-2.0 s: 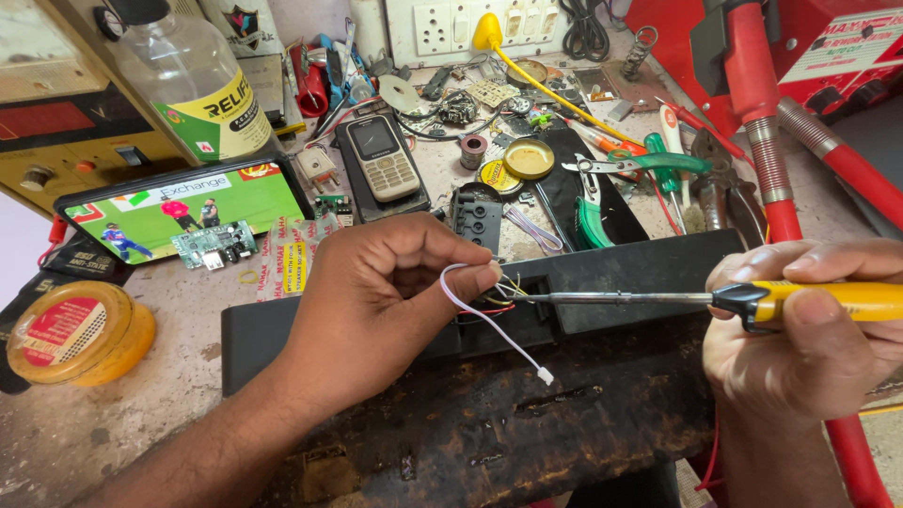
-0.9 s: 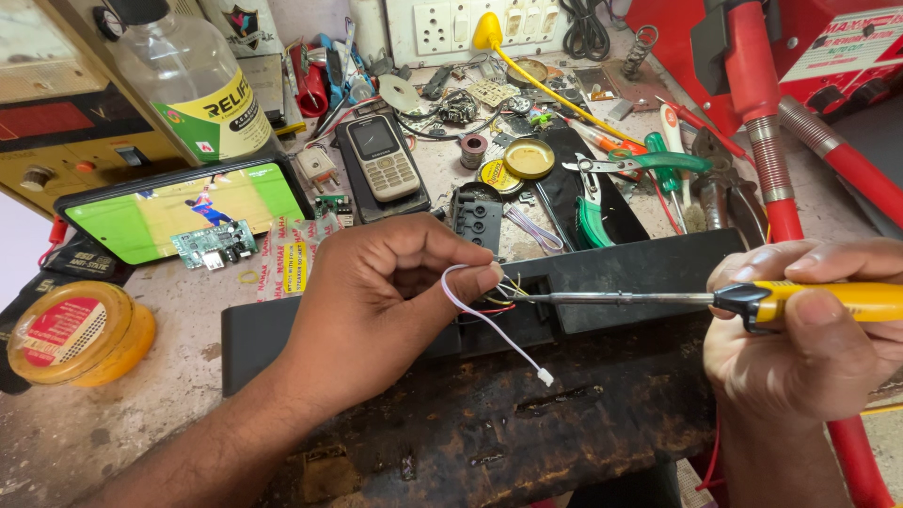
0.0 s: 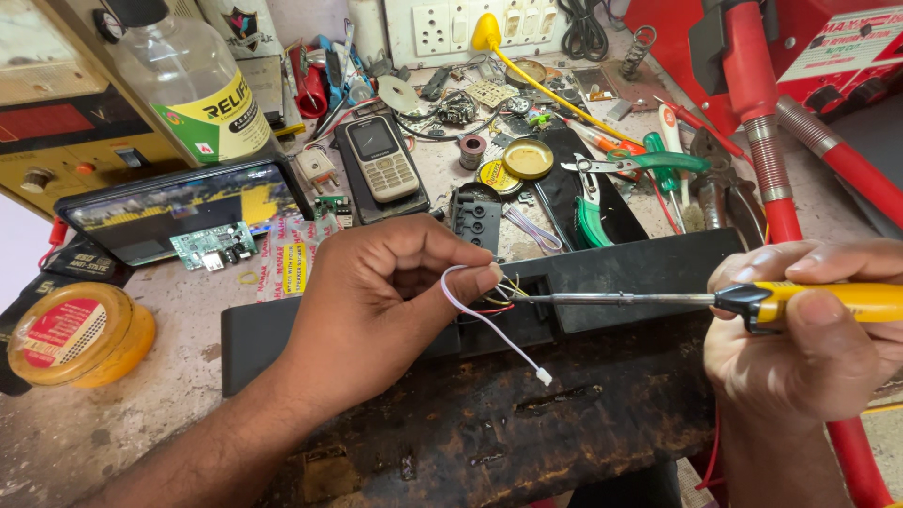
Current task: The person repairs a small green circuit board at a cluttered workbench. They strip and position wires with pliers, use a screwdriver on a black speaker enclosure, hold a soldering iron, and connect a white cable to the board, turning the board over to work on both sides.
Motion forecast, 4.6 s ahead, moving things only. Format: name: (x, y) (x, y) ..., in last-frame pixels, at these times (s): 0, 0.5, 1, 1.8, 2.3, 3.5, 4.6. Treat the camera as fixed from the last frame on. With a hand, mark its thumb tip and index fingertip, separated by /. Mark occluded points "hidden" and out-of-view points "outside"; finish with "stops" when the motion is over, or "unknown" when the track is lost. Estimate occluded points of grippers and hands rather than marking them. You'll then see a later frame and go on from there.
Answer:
yellow soldering iron: (790, 301) (797, 298) (828, 267) (556, 228) (579, 223) (599, 244) (633, 266)
white connector cable: (480, 316) (479, 317) (467, 298) (460, 269) (483, 258) (479, 282) (486, 297)
left hand: (481, 280)/(482, 273) (483, 282)/(483, 276) (473, 267)/(476, 255) (461, 224)/(470, 216) (461, 229)/(470, 217) (478, 246)/(478, 232) (490, 256)/(495, 238)
right hand: (843, 288)/(831, 266) (842, 289)/(832, 263) (847, 286)/(840, 260) (493, 262)/(521, 168) (487, 262)/(536, 168) (515, 261)/(531, 193) (534, 305)/(597, 226)

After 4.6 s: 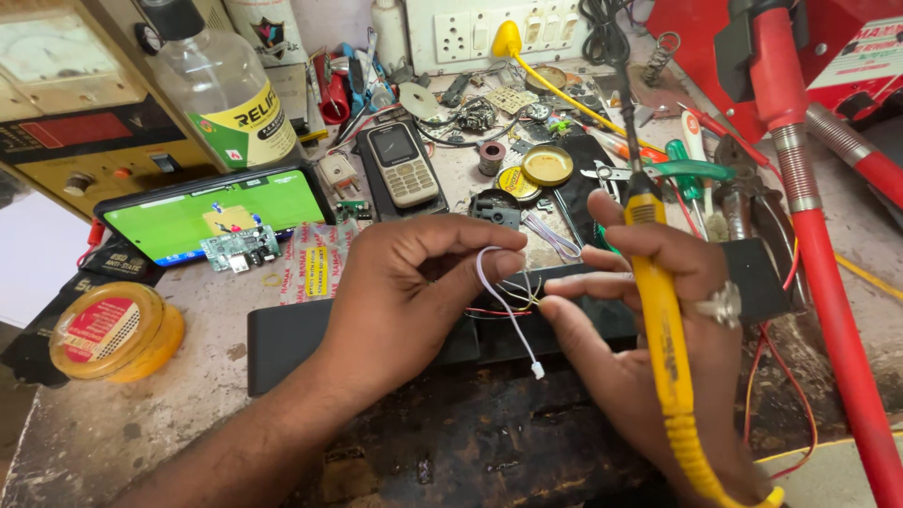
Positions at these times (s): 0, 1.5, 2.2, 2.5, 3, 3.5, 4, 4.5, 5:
yellow soldering iron: (653, 275) (627, 273) (640, 277) (625, 278) (627, 277) (638, 284) stops
left hand: (508, 262)/(514, 244) (507, 269)/(511, 256) (504, 265)/(509, 254) (506, 272)/(514, 259) (505, 269)/(513, 257) (511, 274)/(523, 256) (508, 281)/(511, 263) stops
right hand: (551, 312)/(617, 234) (528, 297)/(591, 226) (533, 301)/(607, 232) (531, 296)/(594, 239) (546, 294)/(579, 245) (543, 303)/(603, 239) stops

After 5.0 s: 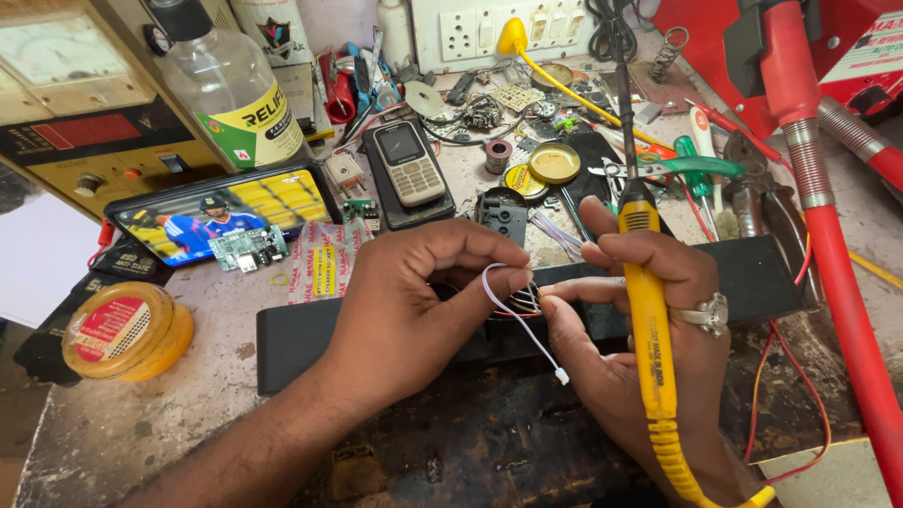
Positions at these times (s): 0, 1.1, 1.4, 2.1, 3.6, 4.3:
yellow soldering iron: (645, 284) (878, 356) (839, 354) (835, 342) (828, 338) (838, 340)
right hand: (545, 301)/(609, 235) (839, 338)/(890, 310) (827, 336)/(867, 309) (834, 326)/(859, 301) (851, 320)/(833, 301) (855, 325)/(821, 308)

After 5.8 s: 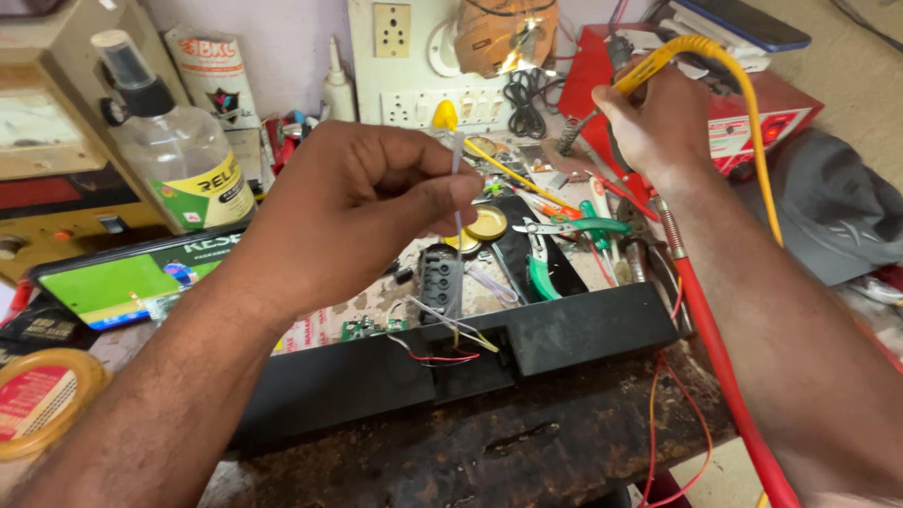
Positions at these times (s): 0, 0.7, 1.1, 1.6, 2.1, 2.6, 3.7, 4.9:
yellow soldering iron: (635, 76) (596, 122) stops
white connector cable: (457, 233) (463, 277) (458, 236) (531, 309) (582, 354) (557, 369) (510, 278) (485, 320)
white connector cable: (442, 317) (437, 323) (549, 287) (536, 332) (587, 369) (568, 386) hidden (537, 340)
red and black connector wire: (430, 357) (430, 357) (430, 357) (430, 357) (430, 357) (430, 357) (430, 357) (507, 314)
small green circuit board: (370, 327) (370, 327) (370, 327) (370, 327) (370, 327) (370, 327) (442, 195) (425, 236)
left hand: (470, 185)/(472, 208) (479, 228)/(465, 254) (465, 151)/(466, 170) (558, 269)/(567, 252) (375, 410)/(388, 344) (371, 379)/(355, 328) (443, 217)/(445, 185) (435, 264)/(419, 254)
right hand: (603, 96)/(625, 91) (424, 311)/(424, 286) (606, 233)/(612, 228) (580, 308)/(561, 270) (623, 326)/(623, 321) (581, 335)/(595, 328) (424, 417)/(430, 351) (541, 300)/(522, 287)

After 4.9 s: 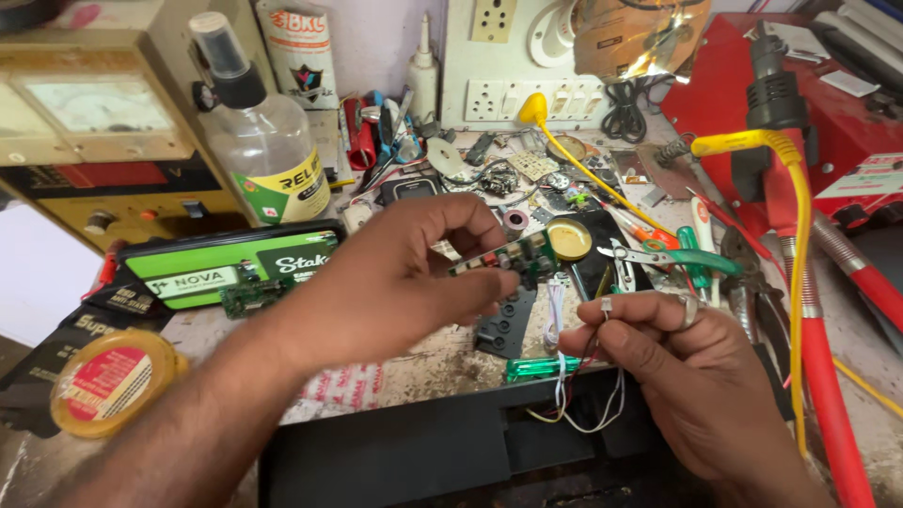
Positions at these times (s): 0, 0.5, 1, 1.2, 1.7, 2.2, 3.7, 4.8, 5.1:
white connector cable: (619, 395) (620, 400) (602, 396) (598, 392) (599, 393) (593, 392) stops
small green circuit board: (508, 261) (531, 274) (532, 266) (541, 267) (553, 278) (565, 284) (558, 295) (562, 287) (544, 281)
left hand: (510, 288)/(493, 272) (538, 293)/(529, 283) (531, 279)/(546, 254) (524, 283)/(552, 255) (530, 291)/(538, 270) (519, 312)/(527, 286) (547, 332)/(558, 237) (544, 324)/(572, 235) (543, 319)/(563, 228)
right hand: (615, 332)/(595, 313) (627, 330)/(606, 316) (609, 331)/(595, 317) (598, 322)/(584, 303) (609, 340)/(606, 319) (608, 352)/(606, 335) (610, 346)/(598, 329) (612, 347)/(601, 326) (616, 342)/(600, 317)

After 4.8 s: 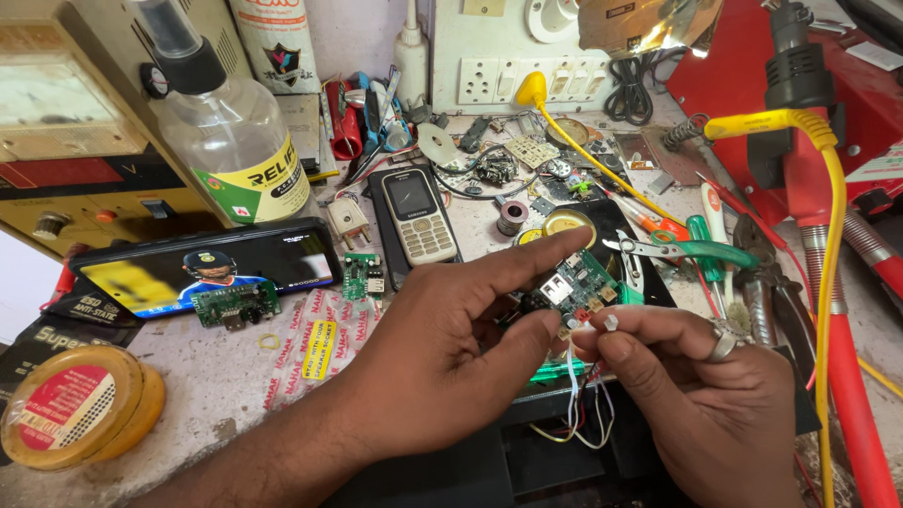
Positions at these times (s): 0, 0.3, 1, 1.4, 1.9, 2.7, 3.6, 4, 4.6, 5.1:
white connector cable: (571, 378) (570, 374) (566, 376) (569, 375) (570, 375) (546, 377) (548, 381) (545, 382) (559, 379) (556, 376)
red and black connector wire: (590, 373) (591, 370) (586, 370) (587, 370) (585, 369) (553, 374) (552, 387) (549, 377) (562, 373) (568, 368)
small green circuit board: (567, 291) (548, 284) (547, 282) (547, 288) (555, 289) (508, 264) (510, 268) (502, 263) (508, 270) (512, 272)
left hand: (547, 329)/(577, 230) (546, 323)/(566, 222) (536, 320)/(564, 220) (535, 324)/(581, 256) (543, 327)/(578, 228) (548, 300)/(548, 234) (553, 305)/(539, 243) (547, 299)/(547, 242) (542, 302)/(532, 245) (551, 308)/(555, 262)
right hand: (618, 346)/(605, 324) (623, 341)/(605, 314) (609, 356)/(612, 310) (602, 353)/(602, 312) (602, 348)/(600, 319) (576, 344)/(587, 317) (581, 366)/(591, 335) (563, 346)/(558, 319) (576, 334)/(549, 312) (578, 321)/(557, 314)

